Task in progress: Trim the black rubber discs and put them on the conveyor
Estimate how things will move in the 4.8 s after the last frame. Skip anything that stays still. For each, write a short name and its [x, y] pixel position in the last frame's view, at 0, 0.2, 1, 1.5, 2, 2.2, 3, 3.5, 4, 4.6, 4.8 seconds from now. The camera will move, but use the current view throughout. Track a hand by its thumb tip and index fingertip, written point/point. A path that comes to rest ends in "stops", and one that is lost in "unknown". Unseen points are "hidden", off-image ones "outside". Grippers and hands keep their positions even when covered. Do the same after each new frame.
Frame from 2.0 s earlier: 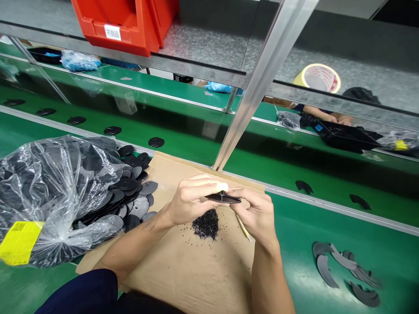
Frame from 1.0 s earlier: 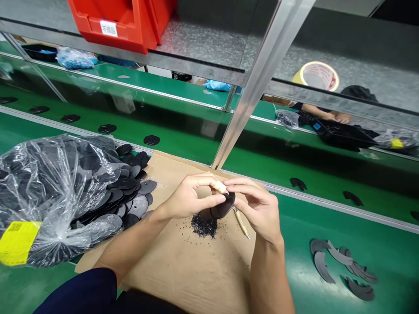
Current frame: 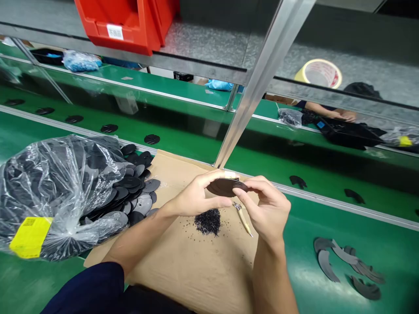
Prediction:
black rubber disc assembly: [227, 187] [212, 183] [195, 200] [192, 206] [193, 208] [192, 207] [204, 205] [203, 206] [202, 213] stops
yellow-handled cutters: [243, 217] [243, 217] [227, 204] [212, 211] [214, 212] [215, 212] [225, 210] [225, 217] [220, 216] stops
left hand: [230, 192]/[239, 180] [218, 179]/[219, 171] [200, 199]/[200, 193] [199, 207]/[199, 201] [198, 209]/[198, 203] [199, 208]/[199, 201] [205, 204]/[201, 195] [203, 209]/[207, 204] [203, 214]/[206, 207] [206, 217]/[206, 209] [207, 216]/[207, 210]
right hand: [233, 187]/[236, 186] [235, 192]/[234, 181] [220, 206]/[223, 198] [207, 215]/[207, 201] [209, 216]/[206, 204] [210, 213]/[208, 204] [216, 209]/[217, 204] [217, 217]/[214, 209] [219, 213]/[214, 206] [218, 215]/[212, 210] [220, 213]/[215, 208]

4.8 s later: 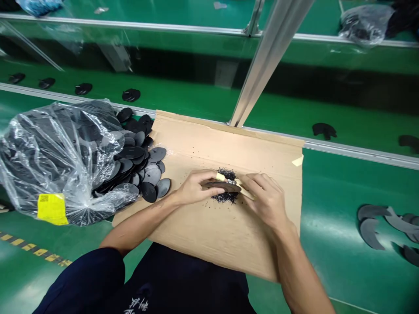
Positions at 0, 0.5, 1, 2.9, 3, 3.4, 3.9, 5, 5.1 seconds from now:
black rubber disc assembly: [221, 186] [223, 181] [219, 137] [178, 100] stops
yellow-handled cutters: [242, 188] [247, 183] [270, 175] [259, 171] stops
curved black rubber piece: [324, 130] [324, 130] [324, 130] [325, 122] [313, 118] [282, 173] [277, 179] [286, 169] [286, 169]
left hand: [225, 188]/[225, 180] [224, 178]/[227, 176] [219, 136]/[221, 137] [315, 140]/[316, 132] [309, 133]/[309, 127] [268, 157]/[271, 161] [164, 185]/[161, 168] [74, 141]/[80, 131] [73, 140]/[79, 132]
right hand: [242, 183]/[235, 177] [235, 183]/[239, 177] [260, 174]/[261, 166] [260, 178]/[255, 169] [259, 178]/[255, 169] [277, 175]/[290, 156] [278, 167]/[278, 165] [280, 165]/[292, 146] [281, 163]/[295, 145]

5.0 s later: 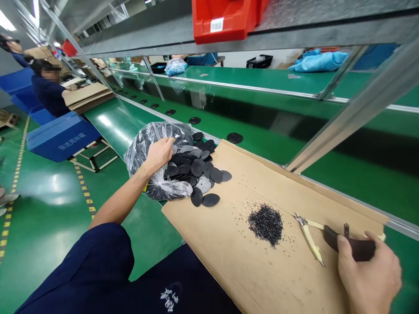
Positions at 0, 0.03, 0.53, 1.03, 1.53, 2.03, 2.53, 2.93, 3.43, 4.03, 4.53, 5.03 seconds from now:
curved black rubber piece: [349, 245] [349, 244] [343, 245] [343, 245] [343, 245] [343, 245] [343, 245] [343, 245] [342, 253] [380, 265] [348, 232] [308, 207]
black rubber disc: hidden hidden hidden hidden hidden hidden hidden hidden hidden hidden [262, 172] [299, 191]
clear plastic bag of discs: [154, 159] [152, 159] [135, 149] [131, 142] [136, 145] [139, 146] [142, 148] [148, 150] [165, 160] stops
heap of black rubber discs: [193, 164] [193, 164] [192, 160] [193, 161] [194, 162] [195, 163] [201, 164] [202, 169] stops
left hand: [169, 148]/[173, 143] [169, 147]/[172, 143] [173, 138]/[178, 140] [174, 135]/[181, 137] [172, 138]/[176, 140] [174, 140]/[179, 143] [182, 143]/[182, 142] [185, 148]/[186, 149] [216, 210]/[221, 204] [224, 148]/[221, 143] [268, 170]/[260, 159] [299, 184]/[301, 172]
right hand: [339, 235]/[360, 221] [341, 233]/[364, 220] [179, 166]/[177, 156] unknown

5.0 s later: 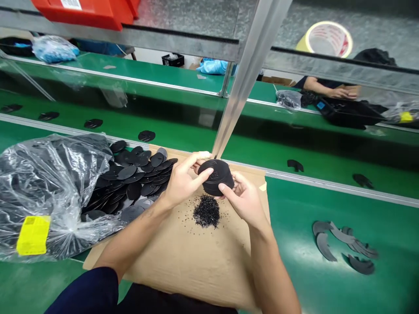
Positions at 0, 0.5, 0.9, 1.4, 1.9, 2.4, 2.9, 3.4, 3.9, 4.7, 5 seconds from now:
yellow-handled cutters: [234, 195] [234, 195] [234, 195] [234, 195] [234, 195] [234, 195] [234, 195] [234, 197] [235, 195] [217, 215] [215, 215]
curved black rubber piece: [219, 186] [220, 190] [223, 188] [221, 192] [220, 195] [220, 193] [209, 184] [200, 188] [196, 247] [198, 212] [196, 211]
black rubber disc: [213, 174] [216, 179] [218, 182] [216, 190] [216, 193] [216, 192] [207, 180] [197, 182] [194, 241] [194, 210] [192, 209]
left hand: [212, 168]/[212, 158] [215, 172]/[220, 163] [220, 179]/[223, 166] [225, 196]/[227, 184] [222, 193]/[227, 187] [225, 194]/[226, 188] [213, 176]/[211, 177] [207, 180]/[202, 175] [201, 245]/[202, 236] [201, 215]/[202, 206] [201, 215]/[201, 206]
right hand: [217, 182]/[216, 175] [217, 180]/[217, 177] [220, 182]/[224, 190] [220, 192]/[215, 190] [222, 190]/[213, 188] [222, 190]/[214, 189] [224, 202]/[225, 184] [230, 196]/[232, 191] [232, 194]/[228, 191] [209, 219]/[209, 202] [208, 219]/[207, 203]

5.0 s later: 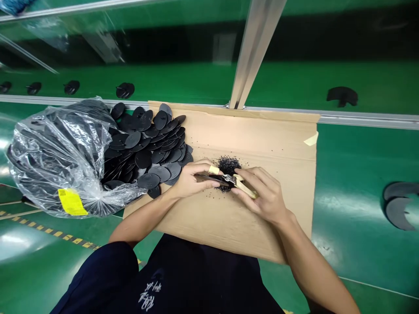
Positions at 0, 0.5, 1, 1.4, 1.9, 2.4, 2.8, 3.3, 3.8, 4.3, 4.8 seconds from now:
yellow-handled cutters: [241, 184] [241, 185] [243, 183] [241, 193] [260, 185] [247, 186] [248, 187] [246, 184] [254, 187] [269, 184] [306, 161]
curved black rubber piece: [215, 181] [216, 182] [220, 183] [222, 185] [227, 184] [226, 185] [227, 185] [228, 186] [225, 187] [238, 178] [211, 94]
black rubber disc: [211, 178] [212, 179] [216, 181] [219, 183] [224, 182] [222, 183] [222, 184] [225, 185] [222, 186] [237, 174] [209, 92]
left hand: [222, 186]/[222, 174] [222, 186]/[223, 176] [226, 186]/[226, 176] [224, 184]/[223, 177] [218, 181]/[227, 177] [222, 186]/[225, 178] [224, 188]/[225, 179] [225, 189]/[232, 180] [223, 187]/[229, 177] [227, 160]/[232, 161] [211, 89]/[207, 84]
right hand: [231, 188]/[230, 169] [234, 186]/[230, 175] [236, 184]/[235, 172] [233, 189]/[229, 180] [244, 185]/[242, 174] [243, 181]/[237, 173] [243, 181]/[239, 176] [244, 176]/[241, 170] [244, 184]/[241, 175] [261, 173]/[256, 165] [293, 159]/[290, 149]

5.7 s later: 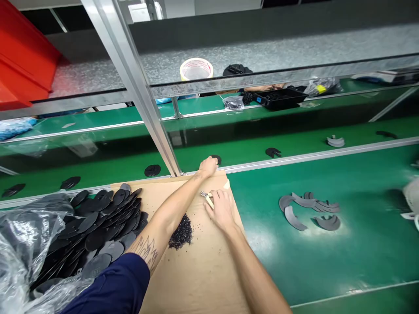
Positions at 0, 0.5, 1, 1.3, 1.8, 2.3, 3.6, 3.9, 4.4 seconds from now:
curved black rubber piece: [216, 160] [192, 195] [193, 200] [192, 200] [187, 214] [176, 235] [173, 226] [170, 229] [168, 231]
black rubber disc: hidden hidden [118, 187] [119, 188] [153, 206] [170, 225] [167, 221] [165, 224] [163, 226]
left hand: [219, 164]/[218, 163] [184, 192]/[186, 194] [116, 191]/[113, 186] [120, 193]/[116, 189] [148, 204]/[150, 204] [160, 223]/[167, 220] [162, 219]/[168, 208] [163, 222]/[170, 219] [162, 224]/[168, 222]
right hand: [207, 201]/[209, 195] [193, 201]/[195, 184] [191, 202]/[187, 196] [190, 203]/[187, 197] [184, 204]/[186, 210] [169, 227]/[174, 228] [166, 218]/[172, 221] [165, 224]/[172, 226] [165, 226]/[175, 231]

